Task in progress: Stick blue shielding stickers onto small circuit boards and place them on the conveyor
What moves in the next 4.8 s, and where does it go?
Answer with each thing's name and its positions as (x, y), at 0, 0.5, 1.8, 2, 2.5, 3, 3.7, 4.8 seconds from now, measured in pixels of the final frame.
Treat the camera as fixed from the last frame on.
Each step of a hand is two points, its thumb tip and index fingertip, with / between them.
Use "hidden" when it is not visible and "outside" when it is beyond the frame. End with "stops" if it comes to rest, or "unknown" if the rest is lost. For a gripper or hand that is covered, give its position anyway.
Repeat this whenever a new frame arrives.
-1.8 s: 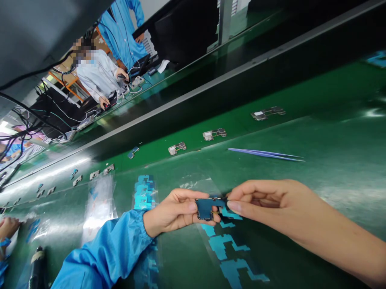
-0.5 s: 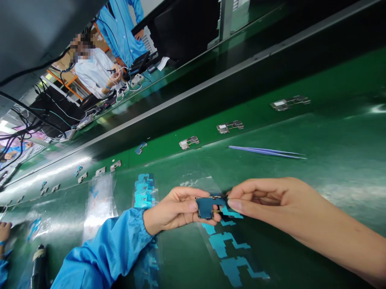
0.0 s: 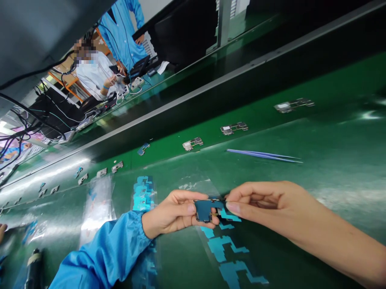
blue shielding sticker: (206, 209) (208, 209) (211, 207) (211, 208) (211, 207) (211, 207) (214, 207) (212, 214)
left hand: (193, 208)/(204, 198) (194, 208)/(204, 199) (199, 206)/(204, 197) (199, 207)/(206, 198) (201, 207)/(207, 198) (202, 208)/(208, 199) (203, 209)/(209, 199) (209, 207)/(201, 207)
right hand: (223, 211)/(227, 212) (222, 207)/(226, 213) (223, 205)/(227, 212) (224, 206)/(227, 214) (225, 205)/(227, 213) (227, 205)/(228, 215) (226, 205)/(228, 213) (214, 218)/(209, 209)

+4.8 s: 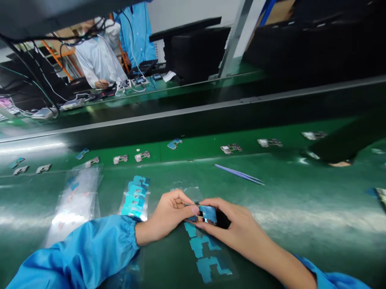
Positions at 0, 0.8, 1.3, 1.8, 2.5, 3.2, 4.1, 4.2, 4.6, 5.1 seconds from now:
small circuit board: (202, 214) (200, 150) (272, 143) stops
small circuit board: (142, 156) (150, 155) (183, 184) (186, 195) (184, 209) (192, 210) (197, 201) (198, 201) (200, 201) (201, 204)
blue shielding sticker: (206, 214) (199, 150) (271, 142) stops
blue shielding sticker: hidden (189, 213) (193, 202) (191, 207) (205, 208) (192, 214) (195, 210) stops
left hand: (203, 208)/(191, 208) (150, 157)/(150, 155) (182, 202)/(187, 191) (191, 218)/(194, 200) (192, 216)/(196, 203) (200, 232)/(189, 210) (186, 207)/(194, 203) stops
right hand: (200, 218)/(197, 210) (201, 150)/(204, 145) (202, 208)/(196, 200) (206, 210)/(197, 204) (218, 207)/(220, 209) (206, 210)/(209, 215) (209, 208)/(211, 214) (210, 208)/(211, 214) (213, 206)/(210, 213) (208, 209)/(208, 215)

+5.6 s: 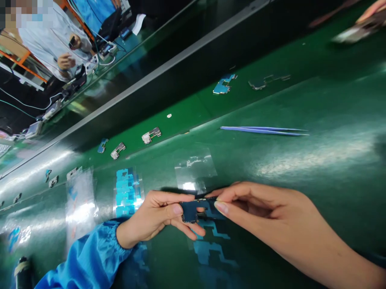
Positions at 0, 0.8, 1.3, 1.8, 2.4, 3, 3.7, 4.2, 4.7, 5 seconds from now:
small circuit board: (197, 210) (209, 205) (213, 224) (132, 123) (139, 124) stops
small circuit board: (118, 150) (118, 150) (118, 150) (118, 150) (118, 150) (152, 138) (195, 171) (212, 209) (218, 210) (221, 212)
blue shielding sticker: (195, 209) (208, 205) (211, 223) (133, 122) (137, 125) stops
blue shielding sticker: (209, 227) (209, 227) (209, 227) (209, 227) (197, 229) (220, 204) (215, 191) (204, 218) (200, 224) (203, 221)
left hand: (182, 208)/(195, 197) (186, 207)/(197, 196) (183, 203)/(193, 195) (136, 120)/(135, 120) (198, 228)/(197, 227) (140, 147)/(136, 143) (175, 189)/(174, 185) (214, 256)/(198, 214) (210, 246)/(195, 211) (211, 246)/(195, 211)
right hand: (215, 203)/(216, 212) (215, 202)/(219, 210) (215, 193)/(222, 198) (210, 202)/(205, 196) (222, 230)/(206, 228) (245, 218)/(248, 207) (239, 201)/(240, 196) (223, 220)/(226, 220) (217, 228)/(222, 229) (220, 226)/(223, 224)

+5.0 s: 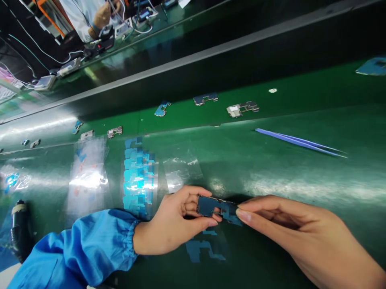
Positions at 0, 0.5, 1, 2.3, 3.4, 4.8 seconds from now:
small circuit board: (217, 208) (215, 207) (216, 206) (219, 205) (231, 202) (248, 207)
blue shielding sticker: (216, 207) (215, 207) (215, 207) (216, 206) (224, 204) (235, 207)
left hand: (223, 228)/(210, 197) (223, 226)/(212, 198) (223, 226)/(212, 198) (223, 226)/(212, 198) (219, 225)/(215, 199) (206, 201)/(216, 199)

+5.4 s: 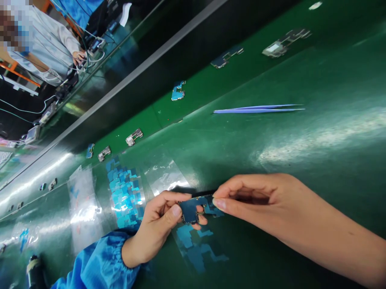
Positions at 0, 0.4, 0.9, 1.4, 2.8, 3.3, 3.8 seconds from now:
small circuit board: (195, 208) (196, 208) (197, 211) (197, 210) (130, 125) (116, 133) (116, 133)
blue shielding sticker: (194, 208) (194, 208) (196, 211) (196, 210) (131, 123) (114, 134) (114, 134)
blue shielding sticker: (189, 234) (189, 234) (189, 234) (189, 234) (189, 234) (177, 244) (196, 201)
left hand: (181, 207)/(191, 199) (181, 207)/(191, 199) (182, 210)/(192, 202) (182, 211)/(192, 204) (127, 126)/(130, 123) (188, 246)/(189, 231) (156, 188)/(155, 186)
right hand: (212, 199)/(214, 212) (212, 200)/(215, 212) (210, 200)/(217, 213) (214, 202)/(215, 213) (201, 227)/(187, 209) (204, 232)/(189, 232) (214, 215)/(213, 205)

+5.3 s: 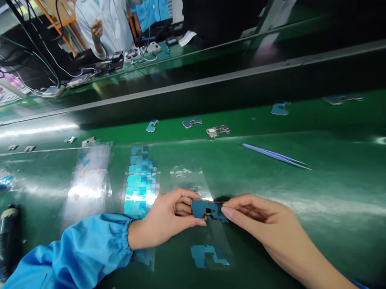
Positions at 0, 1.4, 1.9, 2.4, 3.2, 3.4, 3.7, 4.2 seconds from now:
small circuit board: (208, 210) (208, 207) (209, 206) (210, 207) (212, 208) (208, 210) (206, 210) (177, 132)
blue shielding sticker: (207, 210) (206, 210) (205, 210) (205, 210) (206, 211) (200, 211) (198, 207) (177, 130)
left hand: (210, 228)/(198, 201) (206, 225)/(202, 201) (205, 221)/(203, 203) (206, 224)/(204, 203) (205, 224)/(204, 204) (205, 225)/(203, 205) (208, 214)/(199, 204) (173, 131)/(165, 136)
right hand: (220, 209)/(222, 212) (222, 207)/(224, 213) (224, 208)/(223, 215) (225, 207)/(224, 215) (222, 205)/(224, 206) (213, 205)/(210, 209) (210, 206)/(206, 211) (217, 228)/(209, 204)

